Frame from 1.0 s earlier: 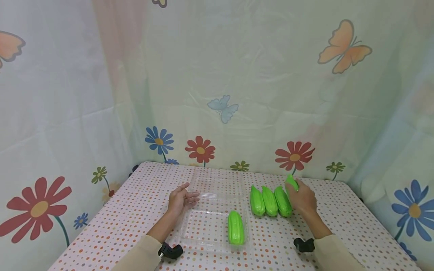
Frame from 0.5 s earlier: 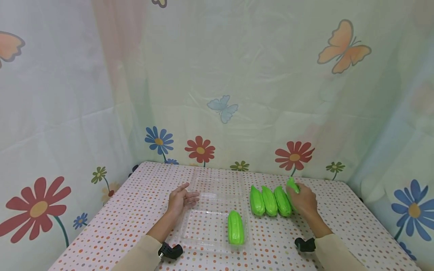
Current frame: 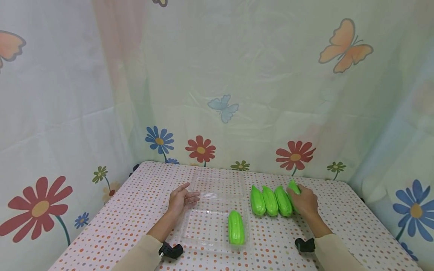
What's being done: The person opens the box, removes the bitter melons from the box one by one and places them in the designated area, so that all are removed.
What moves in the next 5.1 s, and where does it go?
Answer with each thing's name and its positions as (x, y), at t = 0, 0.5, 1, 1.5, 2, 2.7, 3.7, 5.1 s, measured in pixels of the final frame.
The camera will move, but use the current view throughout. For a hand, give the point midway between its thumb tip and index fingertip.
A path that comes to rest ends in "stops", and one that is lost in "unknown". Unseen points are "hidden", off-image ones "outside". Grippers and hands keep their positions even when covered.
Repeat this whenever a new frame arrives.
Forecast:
right hand: (305, 187) (304, 190) (303, 190) (305, 189) (305, 187) (299, 180) (267, 179) (238, 200)

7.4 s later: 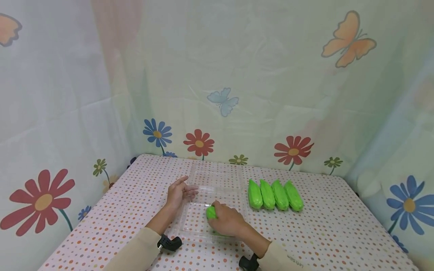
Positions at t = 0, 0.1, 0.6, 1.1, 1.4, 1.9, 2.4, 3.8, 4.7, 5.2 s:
green bitter melon: (216, 218) (215, 218) (216, 215) (216, 209) (218, 205) (227, 198) (246, 192) (285, 190) (299, 186) (303, 184)
right hand: (220, 215) (220, 215) (220, 211) (219, 204) (222, 200) (230, 195) (249, 185) (293, 183) (304, 181) (309, 179)

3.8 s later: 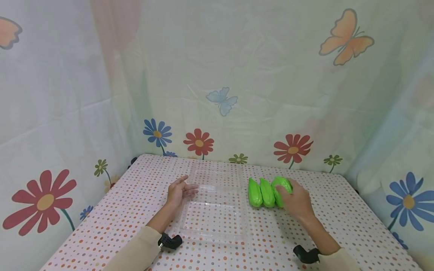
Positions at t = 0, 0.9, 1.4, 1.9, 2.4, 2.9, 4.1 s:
green bitter melon: (285, 188) (299, 184) (303, 182) (304, 179) (305, 181) (305, 184) (304, 189)
right hand: (292, 181) (304, 179) (309, 177) (309, 176) (312, 178) stops

